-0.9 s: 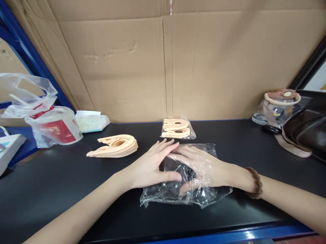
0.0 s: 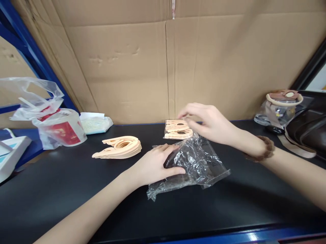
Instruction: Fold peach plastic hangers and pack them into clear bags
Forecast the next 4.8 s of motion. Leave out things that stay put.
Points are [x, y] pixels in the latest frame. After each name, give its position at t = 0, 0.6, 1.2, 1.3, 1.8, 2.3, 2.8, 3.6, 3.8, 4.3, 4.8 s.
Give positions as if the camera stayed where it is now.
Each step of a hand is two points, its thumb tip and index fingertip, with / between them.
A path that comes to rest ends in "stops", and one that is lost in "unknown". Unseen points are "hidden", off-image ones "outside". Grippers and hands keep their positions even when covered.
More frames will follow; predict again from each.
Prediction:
clear plastic bag: [190, 166] [184, 171] [187, 165] [186, 167] [185, 167] [187, 171] [184, 172] [182, 176] [181, 177] [181, 179] [185, 176]
peach folding hanger: [121, 144] [117, 143] [171, 121] [187, 126] [220, 144] [192, 153] [184, 155] [180, 156] [180, 156] [179, 158] [176, 157]
left hand: [186, 170]/[182, 147] [183, 169]/[180, 146] [184, 170]/[181, 147] [184, 170]/[181, 147] [182, 168]/[179, 145] [179, 157]/[184, 146] [178, 162]/[181, 148] [178, 168]/[174, 145] [177, 168]/[176, 147] [177, 167]/[176, 146] [181, 167]/[179, 144]
right hand: [189, 120]/[179, 122] [116, 159]/[123, 142] [174, 121]/[171, 121] [192, 128]/[186, 124] [227, 155]/[218, 140] [199, 161]/[203, 148] [198, 162]/[202, 149] [196, 161]/[197, 148] [196, 160]/[196, 148] [195, 162]/[194, 148] [191, 161]/[190, 145]

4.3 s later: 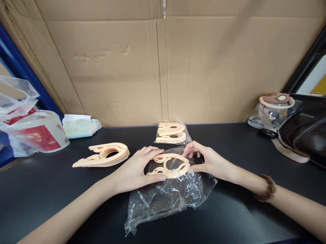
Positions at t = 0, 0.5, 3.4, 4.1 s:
clear plastic bag: [170, 191] [173, 188] [169, 180] [169, 180]
peach folding hanger: [170, 166] [166, 166] [159, 158] [159, 158]
peach folding hanger: [104, 153] [104, 153] [129, 140] [182, 156]
left hand: [166, 178]/[166, 152] [170, 177]/[170, 151] [136, 152]/[136, 130] [182, 176]/[177, 141]

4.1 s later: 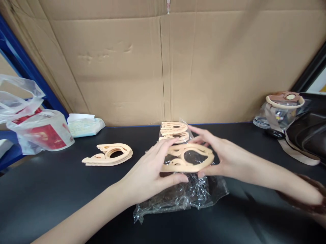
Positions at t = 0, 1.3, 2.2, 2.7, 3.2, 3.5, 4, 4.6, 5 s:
clear plastic bag: [181, 190] [173, 182] [174, 183] [174, 182] stops
peach folding hanger: [186, 158] [197, 179] [181, 189] [170, 192] [163, 194] stops
peach folding hanger: [110, 153] [110, 153] [110, 153] [110, 153] [110, 153] [113, 153] [115, 149] [182, 173] [191, 181]
left hand: [187, 177]/[181, 142] [180, 203]/[182, 157] [186, 212]/[183, 159] [185, 215]/[183, 160] [125, 153]/[125, 134] [110, 158]/[115, 139] [121, 147]/[119, 138] [180, 189]/[182, 156] [189, 198]/[185, 162]
right hand: [198, 173]/[189, 126] [217, 190]/[189, 154] [201, 190]/[184, 159] [206, 193]/[180, 172] [211, 169]/[191, 161] [214, 172]/[189, 161] [209, 164]/[191, 154] [194, 196]/[182, 153] [194, 201]/[182, 155]

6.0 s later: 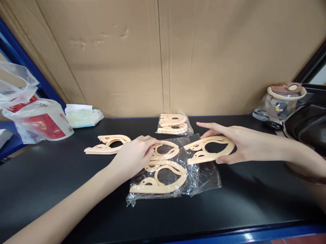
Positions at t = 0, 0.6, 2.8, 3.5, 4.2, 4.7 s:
clear plastic bag: [176, 168] [182, 174] [176, 171] stops
peach folding hanger: [210, 150] [186, 152] [164, 152] stops
peach folding hanger: [109, 144] [109, 144] [114, 143] [170, 143] [218, 136] [211, 168]
left hand: [151, 146]/[160, 145] [170, 160]/[169, 145] [116, 151]/[120, 130] [168, 160]/[167, 131] [168, 162]/[169, 136] [173, 176]/[177, 145]
right hand: [218, 158]/[197, 124] [190, 159]/[187, 124] [202, 137]/[194, 121] [192, 164]/[186, 129] [222, 145]/[217, 100] [219, 172]/[193, 132]

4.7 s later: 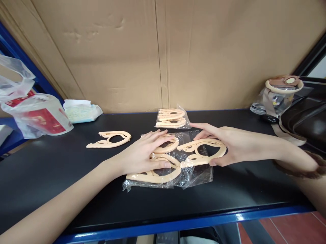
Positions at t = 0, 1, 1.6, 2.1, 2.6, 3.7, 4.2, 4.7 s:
peach folding hanger: [203, 152] [186, 159] [191, 168] [191, 168] [190, 164] [168, 165] [162, 165] [160, 172]
left hand: [170, 166]/[175, 137] [173, 167]/[174, 140] [172, 166]/[175, 140] [172, 166]/[174, 140] [159, 142]/[171, 137] [166, 191]/[175, 142] [171, 188]/[178, 143] [122, 137]/[123, 136]
right hand: [213, 161]/[189, 124] [195, 169]/[175, 137] [197, 175]/[173, 147] [193, 178]/[174, 145] [203, 176]/[173, 149] [186, 164]/[171, 137] [193, 162]/[172, 136] [202, 131]/[189, 118]

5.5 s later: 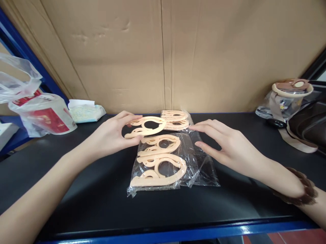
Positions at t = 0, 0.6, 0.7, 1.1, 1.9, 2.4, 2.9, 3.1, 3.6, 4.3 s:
clear plastic bag: [173, 163] [173, 163] [173, 163] [173, 163] [175, 163] [177, 165] [178, 167] [178, 167] [178, 166] [179, 163]
peach folding hanger: [146, 127] [184, 155] [185, 155] [214, 133] [207, 154] [194, 155] [182, 154] [172, 154] [165, 153] [163, 142]
left hand: [143, 136]/[143, 118] [177, 172]/[182, 141] [177, 172]/[182, 140] [157, 138]/[162, 127] [157, 145]/[163, 135] [159, 144]/[165, 135] [170, 169]/[175, 140] [169, 169]/[175, 140] [169, 169]/[176, 141] [178, 188]/[191, 167]
right hand: [199, 143]/[189, 129] [192, 174]/[178, 140] [193, 173]/[178, 140] [218, 143]/[205, 118] [216, 164]/[194, 139] [200, 171]/[184, 140] [203, 164]/[189, 133] [191, 160]/[183, 134] [194, 157]/[179, 140] [202, 146]/[192, 130]

